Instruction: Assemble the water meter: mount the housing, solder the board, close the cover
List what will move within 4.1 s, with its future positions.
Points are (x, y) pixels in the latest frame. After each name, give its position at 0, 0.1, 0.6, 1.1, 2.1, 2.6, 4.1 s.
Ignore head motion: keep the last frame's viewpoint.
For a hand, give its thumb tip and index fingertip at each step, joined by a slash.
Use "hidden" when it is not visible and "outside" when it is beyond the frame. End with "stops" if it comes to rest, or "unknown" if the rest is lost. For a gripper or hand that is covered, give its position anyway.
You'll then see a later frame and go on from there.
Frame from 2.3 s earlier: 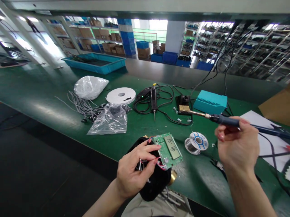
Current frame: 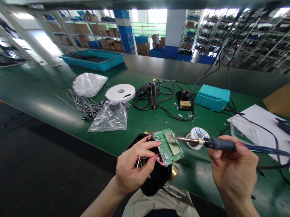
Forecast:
blue-handled soldering iron: (221, 144) (219, 139) (195, 141) (198, 141) (200, 143) (199, 143) (201, 136)
left hand: (153, 157)/(154, 157) (153, 157)/(155, 157) (153, 156)/(155, 157) (155, 158)/(160, 160) (157, 156)/(157, 160) (157, 155)/(157, 161) (158, 156)/(157, 163)
right hand: (237, 145)/(222, 140) (235, 143)/(222, 137) (181, 145)/(184, 129) (177, 148)/(185, 129) (177, 148)/(185, 130) (181, 144)/(186, 129) (209, 128)/(198, 133)

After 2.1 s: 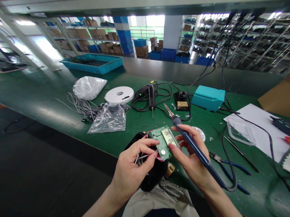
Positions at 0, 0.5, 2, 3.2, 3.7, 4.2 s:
blue-handled soldering iron: (189, 139) (189, 139) (194, 134) (185, 139) (186, 140) (183, 137)
left hand: (153, 154)/(153, 158) (153, 153)/(153, 158) (154, 154)/(153, 160) (154, 153)/(153, 159) (141, 155)/(142, 148) (136, 147)/(134, 147)
right hand: (172, 146)/(179, 128) (176, 142)/(180, 127) (202, 126)/(192, 131) (167, 145)/(174, 128) stops

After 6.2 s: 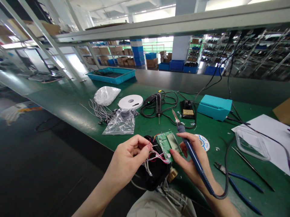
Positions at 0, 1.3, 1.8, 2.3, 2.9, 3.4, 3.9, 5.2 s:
blue-handled soldering iron: (188, 145) (188, 147) (185, 147) (185, 147) (205, 143) (200, 147) (200, 147) (188, 146)
left hand: (151, 147)/(150, 150) (159, 152)/(161, 157) (157, 154)/(160, 157) (156, 154)/(158, 157) (153, 156)/(156, 159) (154, 155)/(157, 158) (154, 157)/(157, 158) (152, 155)/(153, 155)
right hand: (174, 152)/(180, 137) (173, 152)/(178, 137) (172, 152)/(176, 138) (176, 150)/(176, 135) (215, 138)/(205, 139) (206, 139)/(199, 144) (205, 140)/(198, 144) (174, 151)/(178, 134)

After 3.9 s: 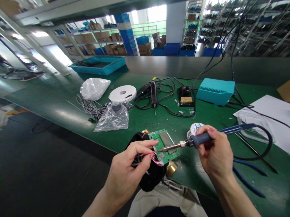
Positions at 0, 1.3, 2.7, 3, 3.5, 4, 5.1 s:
blue-handled soldering iron: (201, 139) (188, 139) (186, 140) (185, 142) (189, 139) (208, 140) (201, 143)
left hand: (149, 154)/(152, 156) (145, 153)/(147, 153) (148, 151)/(149, 156) (149, 153)/(150, 160) stops
right hand: (208, 130)/(200, 136) (171, 145)/(175, 126) (172, 147)/(175, 129) (172, 149)/(174, 132) (181, 140)/(180, 123) (220, 134)/(206, 135) (210, 135)/(199, 138)

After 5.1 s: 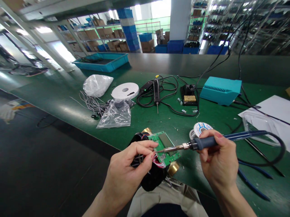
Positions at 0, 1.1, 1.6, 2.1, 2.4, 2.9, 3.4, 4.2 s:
blue-handled soldering iron: (205, 143) (247, 99) (212, 76) (196, 84) stops
green circuit board with LCD: (164, 149) (163, 148) (162, 147) (162, 147) (162, 147) (165, 140) (167, 132) (173, 116)
black water meter housing with brass fittings: (150, 165) (146, 159) (145, 161) (145, 163) (144, 164) (147, 161) (151, 157) (168, 152)
right hand: (216, 135)/(204, 138) (263, 95)/(251, 97) (215, 62)/(214, 59) (187, 94)/(188, 94) (167, 142)/(172, 149) (169, 142)/(175, 141) (172, 133)/(179, 132) (178, 112)/(177, 108)

